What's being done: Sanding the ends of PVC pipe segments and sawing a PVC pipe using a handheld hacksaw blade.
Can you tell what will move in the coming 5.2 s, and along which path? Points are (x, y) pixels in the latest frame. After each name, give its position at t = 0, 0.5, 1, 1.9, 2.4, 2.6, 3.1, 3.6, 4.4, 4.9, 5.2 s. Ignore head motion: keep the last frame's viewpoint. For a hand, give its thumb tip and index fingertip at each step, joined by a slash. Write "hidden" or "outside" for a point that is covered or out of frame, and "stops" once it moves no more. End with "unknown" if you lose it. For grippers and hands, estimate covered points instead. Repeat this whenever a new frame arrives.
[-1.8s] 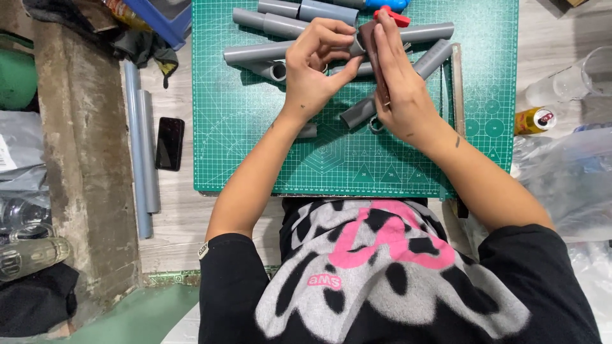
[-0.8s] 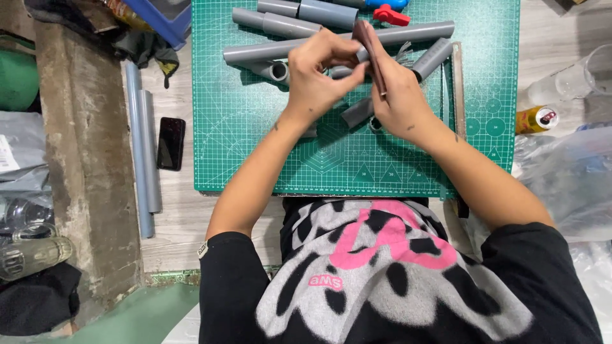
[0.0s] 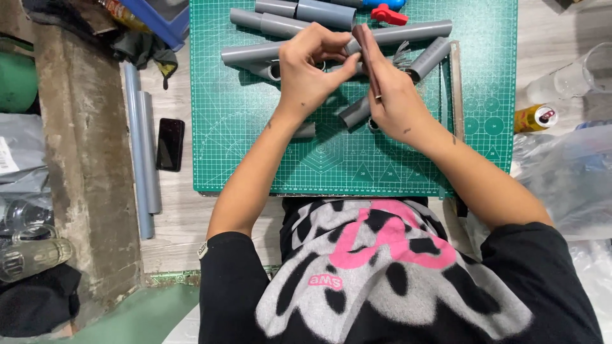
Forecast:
short grey PVC pipe ring: (353, 46) (359, 48) (352, 38) (372, 89) (371, 117) (372, 85) (366, 48) (363, 57) (361, 54) (351, 48) (358, 54)
folded brown sandpaper: (368, 60) (371, 60) (382, 54) (397, 46) (395, 49) (396, 48) (379, 57) (374, 59) (373, 59) (370, 64) (374, 65)
left hand: (356, 59)/(351, 41) (359, 63)/(357, 45) (357, 58)/(342, 36) (363, 108)/(363, 77) (357, 133)/(366, 106) (365, 106)/(369, 68) (365, 63)/(365, 40) (364, 68)/(357, 56) (363, 66)/(356, 52) (355, 60)/(345, 47) (361, 67)/(355, 52)
right hand: (375, 88)/(363, 28) (381, 87)/(372, 25) (390, 81)/(392, 18) (394, 68)/(406, 9) (390, 70)/(405, 12) (389, 67)/(401, 12) (379, 86)/(377, 27) (375, 85)/(367, 29) (375, 88)/(364, 30) (375, 93)/(359, 34) (377, 91)/(365, 32)

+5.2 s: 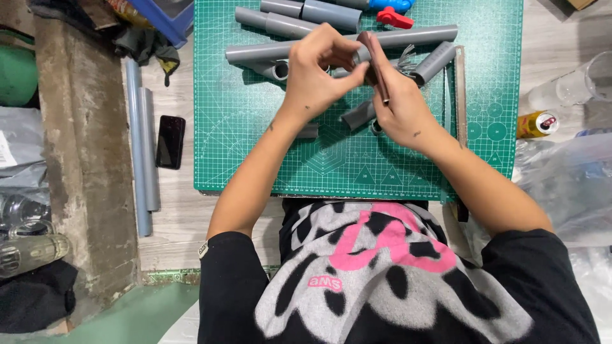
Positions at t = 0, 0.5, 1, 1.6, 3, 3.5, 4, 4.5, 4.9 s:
short grey PVC pipe ring: (361, 55) (363, 53) (367, 54) (366, 57) (364, 43) (372, 50) (374, 52) (373, 54) (371, 62)
folded brown sandpaper: (377, 66) (377, 66) (386, 56) (376, 64) (404, 49) (420, 47) (385, 53) (382, 59) (382, 54)
left hand: (364, 68)/(358, 53) (364, 67)/(360, 51) (368, 76)/(361, 50) (365, 71)/(365, 54) (360, 64)/(361, 26) (368, 65)/(373, 38) (370, 69)/(372, 39) (374, 72)/(375, 42) (371, 76)/(366, 54)
right hand: (380, 92)/(369, 33) (381, 94)/(373, 33) (391, 86)/(393, 20) (382, 93)/(380, 30) (401, 70)/(417, 15) (410, 60)/(431, 11) (392, 74)/(387, 24) (379, 68)/(384, 30) (383, 60)/(384, 25)

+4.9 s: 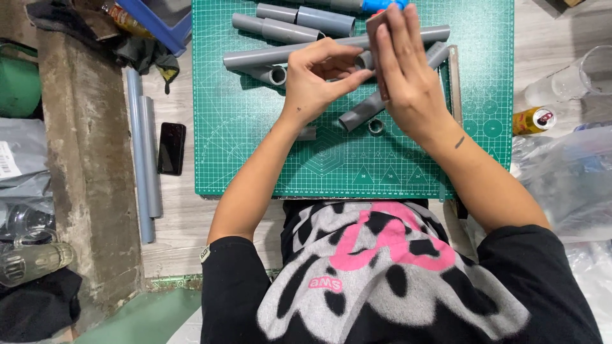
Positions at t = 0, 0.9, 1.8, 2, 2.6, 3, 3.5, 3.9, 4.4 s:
short grey PVC pipe ring: (365, 61) (369, 61) (374, 58) (374, 56) (362, 48) (360, 48) (367, 60) (372, 62) (363, 51)
folded brown sandpaper: (377, 54) (396, 46) (384, 51) (384, 50) (379, 59) (378, 62) (375, 56) stops
left hand: (366, 76)/(361, 54) (365, 80)/(368, 53) (373, 72)/(373, 47) (373, 72)/(373, 44) (365, 65)/(361, 42) (362, 62)/(359, 41) (368, 74)/(367, 51) (371, 77)/(372, 53) (364, 62)/(363, 41)
right hand: (379, 59)/(378, 25) (399, 68)/(406, 11) (385, 81)/(386, 18) (382, 82)/(383, 21) (378, 86)/(373, 30) stops

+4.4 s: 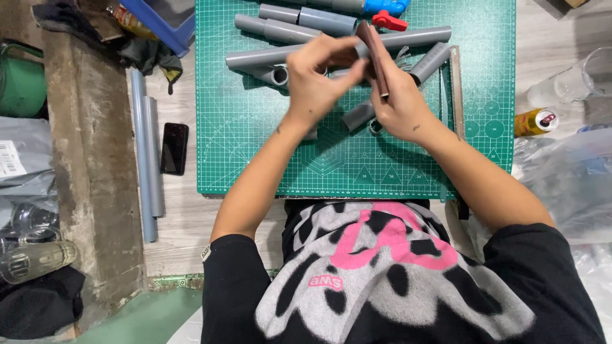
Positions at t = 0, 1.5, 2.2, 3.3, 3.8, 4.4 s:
short grey PVC pipe ring: (361, 51) (367, 64) (350, 53) (348, 38) (352, 43) (352, 46)
folded brown sandpaper: (374, 57) (386, 47) (392, 49) (441, 32) stops
teal hacksaw blade: (444, 103) (444, 103) (444, 103) (444, 103) (446, 122) (476, 141)
left hand: (362, 62)/(362, 41) (362, 81)/(365, 45) (351, 75)/(348, 44) (348, 56)/(344, 25) (353, 59)/(352, 27) (352, 62)/(351, 33)
right hand: (377, 88)/(367, 31) (388, 52)/(383, 5) (386, 74)/(383, 25) unknown

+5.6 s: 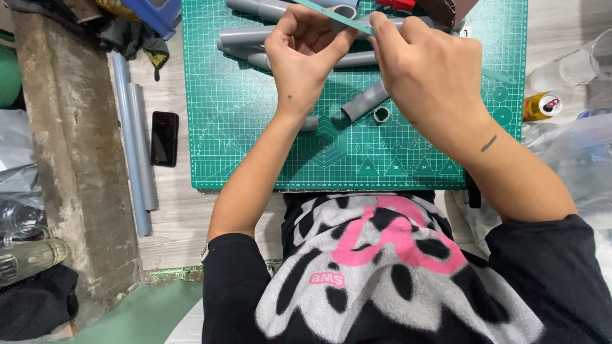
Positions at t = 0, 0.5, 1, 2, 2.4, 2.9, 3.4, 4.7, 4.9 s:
short grey PVC pipe ring: (342, 17) (341, 14) (354, 63) (376, 140) (371, 139) (364, 138) stops
teal hacksaw blade: (368, 31) (372, 29) (397, 55) (429, 89) stops
clear plastic bag of pipe parts: (576, 167) (576, 167) (576, 167) outside outside outside outside outside outside
left hand: (349, 39)/(330, 22) (347, 36)/(327, 21) outside (372, 148)/(382, 132) (366, 148)/(380, 124) (363, 146)/(371, 126) (361, 145)/(367, 126) stops
right hand: (380, 30)/(380, 7) (384, 30)/(384, 7) outside/(529, 21) outside (546, 153)/(550, 112) (554, 196)/(558, 199) (534, 194)/(529, 186) outside outside

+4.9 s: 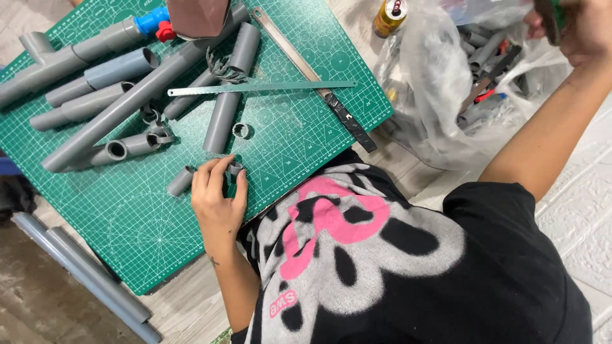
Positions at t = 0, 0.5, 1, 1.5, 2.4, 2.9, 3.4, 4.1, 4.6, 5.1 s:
short grey PVC pipe ring: (234, 167) (238, 171) (212, 169) (109, 108) outside (75, 258) (73, 258) (80, 255) stops
green utility knife: (551, 17) (400, 6) (243, 21) (201, 55) outside outside stops
green cutting mat: (185, 115) (185, 115) (185, 115) (185, 115) (185, 115) (197, 109) (193, 111) (205, 109) (204, 109) (209, 107)
left hand: (241, 174)/(233, 158) (246, 176)/(234, 159) (220, 180)/(205, 154) (135, 117)/(92, 90) (18, 191)/outside (81, 258)/(69, 247) (77, 259)/(66, 251) (88, 258)/(74, 248) stops
right hand: outside outside outside outside/(190, 6) outside outside unknown

